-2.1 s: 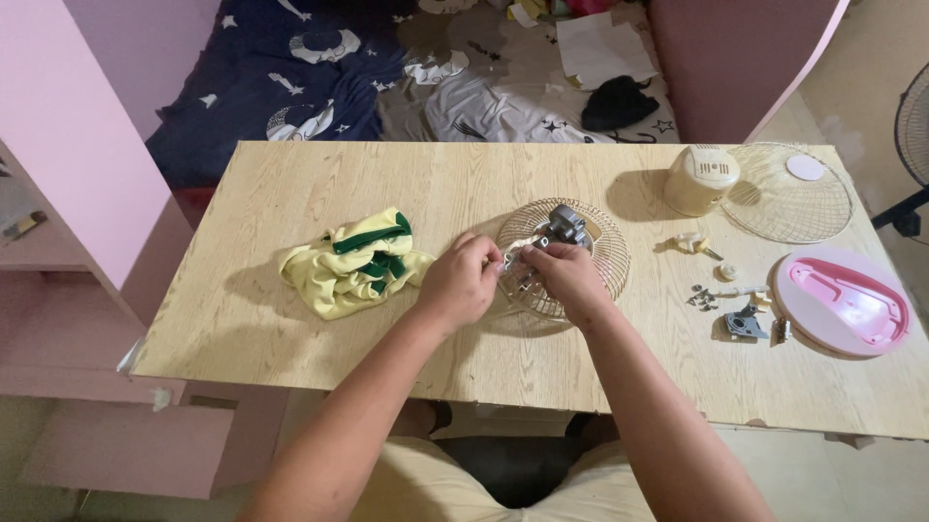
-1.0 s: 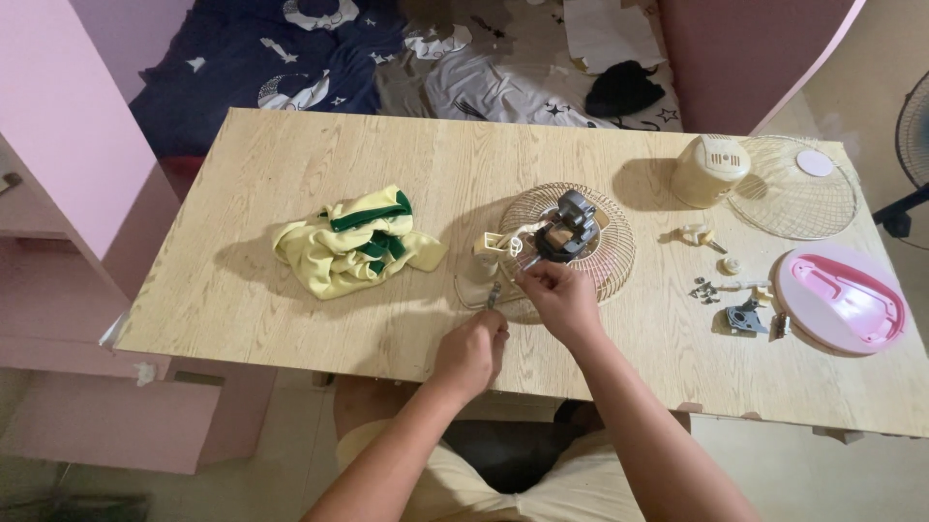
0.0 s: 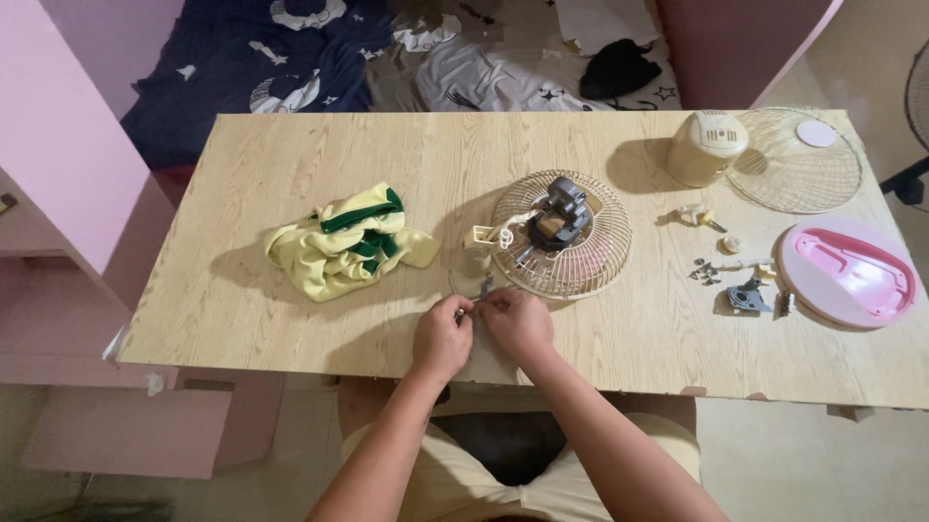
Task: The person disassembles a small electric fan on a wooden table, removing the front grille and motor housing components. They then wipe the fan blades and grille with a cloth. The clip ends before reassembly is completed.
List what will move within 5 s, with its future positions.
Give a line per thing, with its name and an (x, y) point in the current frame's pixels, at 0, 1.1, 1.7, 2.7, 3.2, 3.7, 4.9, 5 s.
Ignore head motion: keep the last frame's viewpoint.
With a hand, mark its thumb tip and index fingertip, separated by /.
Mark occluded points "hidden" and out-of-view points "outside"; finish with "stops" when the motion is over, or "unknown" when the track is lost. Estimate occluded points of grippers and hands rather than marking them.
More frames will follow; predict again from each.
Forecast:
small purple screwdriver: (482, 293) hidden (656, 281) (658, 297) (659, 305) (662, 305) (419, 289) (418, 286)
left hand: (469, 315)/(470, 306) (681, 296)/(681, 293) (658, 296)/(656, 278) (657, 307)/(663, 298) (660, 309)/(665, 298) (660, 307)/(665, 298) (469, 327)/(476, 328) (463, 325)/(469, 327)
right hand: (482, 306)/(488, 299) (693, 318)/(693, 321) (690, 318)/(690, 321) (753, 321)/(755, 322) (773, 331)/(774, 331) (787, 337)/(784, 337) (571, 292)/(598, 254) (549, 301)/(575, 257)

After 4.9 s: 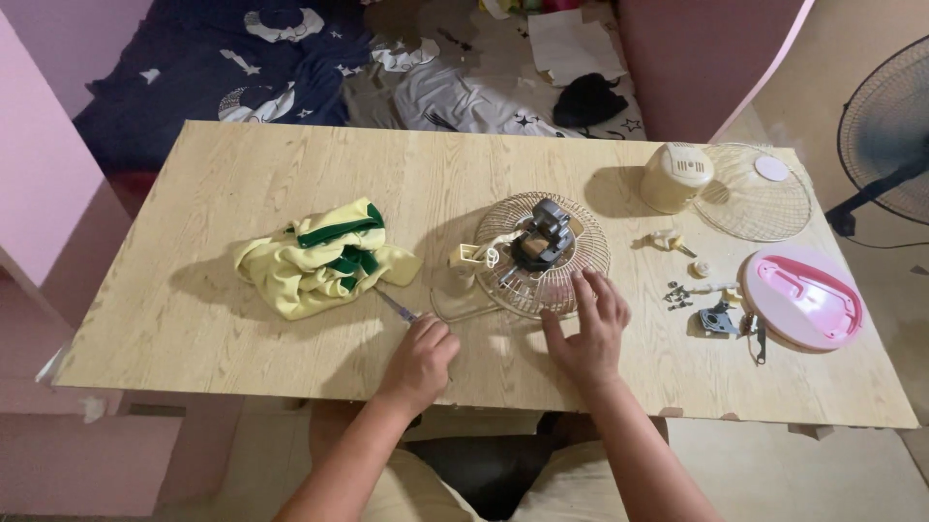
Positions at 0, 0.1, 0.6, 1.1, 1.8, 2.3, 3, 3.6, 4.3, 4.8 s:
small cream fan with wire grille and exposed motor: (541, 248) (541, 248) (541, 248) (543, 246) (543, 246) (542, 231) (539, 208) (534, 204) (536, 203) (542, 237)
left hand: (447, 347)/(454, 348) (441, 345)/(447, 347) (470, 295)/(444, 261) (479, 255)/(474, 249) (494, 276)/(449, 223) (462, 263)/(440, 239) (475, 293)/(465, 256) (466, 260)/(455, 237) (466, 265)/(461, 237) (469, 301)/(469, 269)
right hand: (549, 312)/(577, 276) (527, 322)/(554, 278) (522, 327)/(550, 280) (525, 322)/(548, 281) (529, 324)/(550, 282) (522, 305)/(543, 263) (515, 320)/(553, 260) (501, 296)/(529, 250) (500, 285)/(533, 230) (504, 336)/(539, 280)

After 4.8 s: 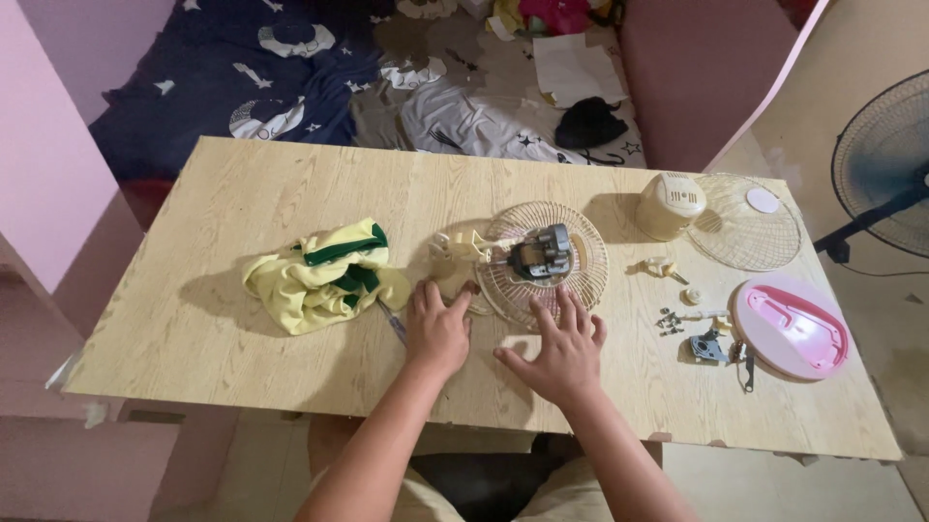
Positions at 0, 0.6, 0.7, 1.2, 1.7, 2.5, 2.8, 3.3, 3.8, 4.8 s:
small cream fan with wire grille and exposed motor: (540, 260) (545, 285) stops
yellow cloth with green trim: (322, 277) (322, 277) (322, 277) (322, 277) (301, 225) (311, 160) (379, 352) (390, 365) (381, 352) (365, 361)
left hand: (467, 319)/(468, 287) (463, 345)/(467, 305) (464, 344)/(467, 305) (369, 265)/(329, 216) (249, 168)/(229, 149) (291, 162)/(278, 148) (490, 337)/(492, 307) (517, 373)/(538, 342) (489, 324)/(496, 290) (475, 351)/(490, 323)
right hand: (501, 355)/(536, 300) (502, 393)/(536, 330) (503, 394)/(538, 332) (504, 399)/(536, 337) (511, 393)/(536, 336) (544, 357)/(568, 313) (536, 362)/(560, 321) (552, 375)/(557, 335) (531, 364)/(539, 333) (534, 360)/(551, 330)

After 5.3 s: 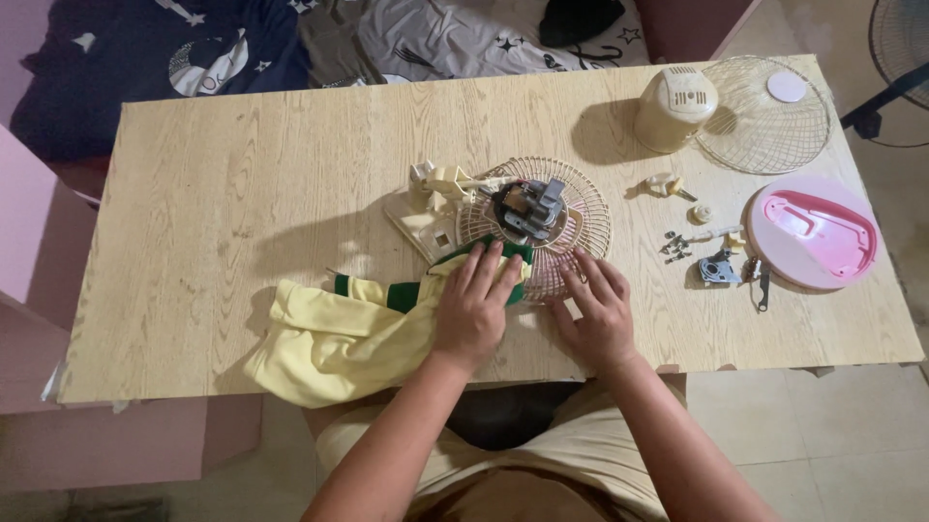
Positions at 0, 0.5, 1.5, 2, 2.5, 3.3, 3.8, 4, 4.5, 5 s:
yellow cloth with green trim: (360, 334) (346, 339) (371, 342) (371, 342) (371, 342) (351, 338) (352, 331) (363, 329) (346, 338) (320, 341)
small purple screwdriver: hidden hidden (356, 272) (334, 263) (309, 201) (312, 189) stops
left hand: (499, 285)/(515, 256) (469, 309)/(482, 282) (352, 267)/(360, 260) (324, 261)/(331, 256) (299, 207)/(299, 202) (496, 339)/(473, 261) (466, 275)/(462, 257) (516, 279)/(512, 231) (474, 306)/(489, 267) (452, 242)/(446, 224)
right hand: (552, 299)/(562, 266) (540, 298)/(555, 268) (392, 288)/(391, 271) (362, 261)/(370, 254) (364, 195)/(356, 188) (567, 305)/(578, 271) (532, 308)/(563, 259) (528, 314)/(559, 258) (520, 326)/(541, 266) (527, 312)/(544, 266)

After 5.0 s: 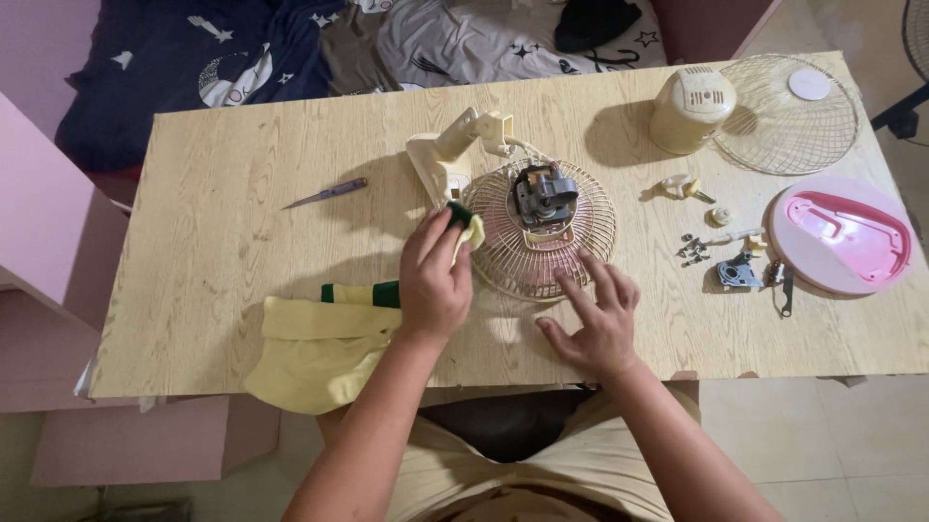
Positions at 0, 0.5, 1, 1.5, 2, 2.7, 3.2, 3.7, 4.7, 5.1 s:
small cream fan with wire grille and exposed motor: (541, 218) (539, 220) (542, 221) (541, 219) (540, 217) (519, 217) (510, 217) stops
yellow cloth with green trim: (334, 342) (365, 328) (344, 340) (360, 338) (345, 338) (348, 340) (345, 342) (346, 346) (345, 346) (354, 342)
left hand: (464, 245)/(459, 227) (500, 293)/(514, 260) (473, 262)/(476, 237) (501, 305)/(517, 264) (481, 276)/(487, 240) (487, 302)/(498, 271) (507, 267)/(511, 236) (487, 322)/(497, 292) (492, 319)/(498, 289) (515, 285)/(525, 252)
right hand: (540, 316)/(557, 269) (541, 307)/(568, 255) (544, 307)/(551, 270) (546, 307)/(548, 276) (548, 304)/(550, 274) (540, 290)/(547, 256) (535, 298)/(550, 243) (529, 310)/(543, 257) (528, 324)/(532, 283) (579, 202)/(578, 165)

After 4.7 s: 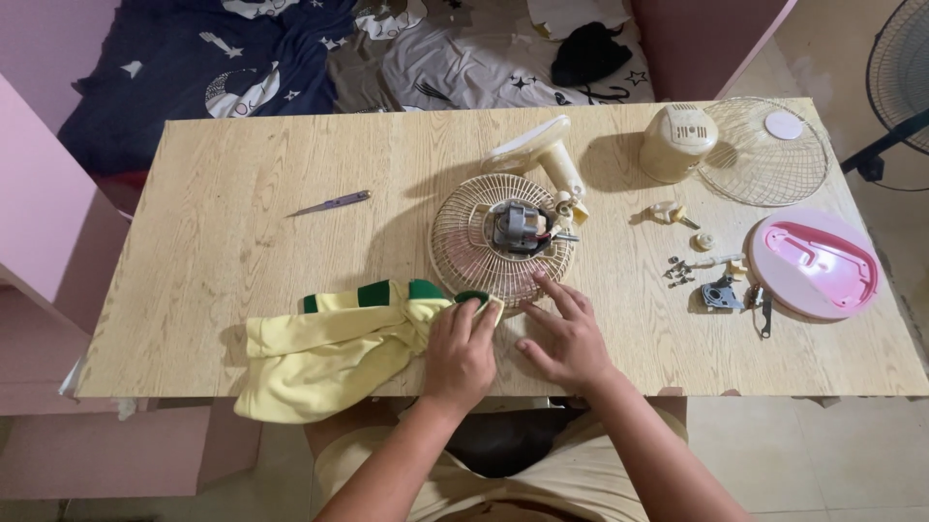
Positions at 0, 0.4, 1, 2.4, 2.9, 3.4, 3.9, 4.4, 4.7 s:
yellow cloth with green trim: (341, 352) (351, 348) (346, 350) (362, 355) (361, 356) (363, 355) (358, 359) (350, 356) (349, 354)
left hand: (485, 332)/(493, 303) (509, 300)/(520, 269) (487, 300)/(496, 270) (525, 329)/(530, 309) (496, 339)/(509, 311) (523, 312)/(541, 280) (502, 317)/(510, 299) (490, 310)/(496, 268) (472, 331)/(493, 299)
right hand: (520, 339)/(525, 300) (572, 224)/(572, 189) (548, 247)/(553, 220) (542, 257)/(549, 242) (541, 262)/(556, 247) (552, 259)/(556, 250) (556, 259)/(554, 248) (518, 255)/(554, 216) (475, 241)/(513, 203)

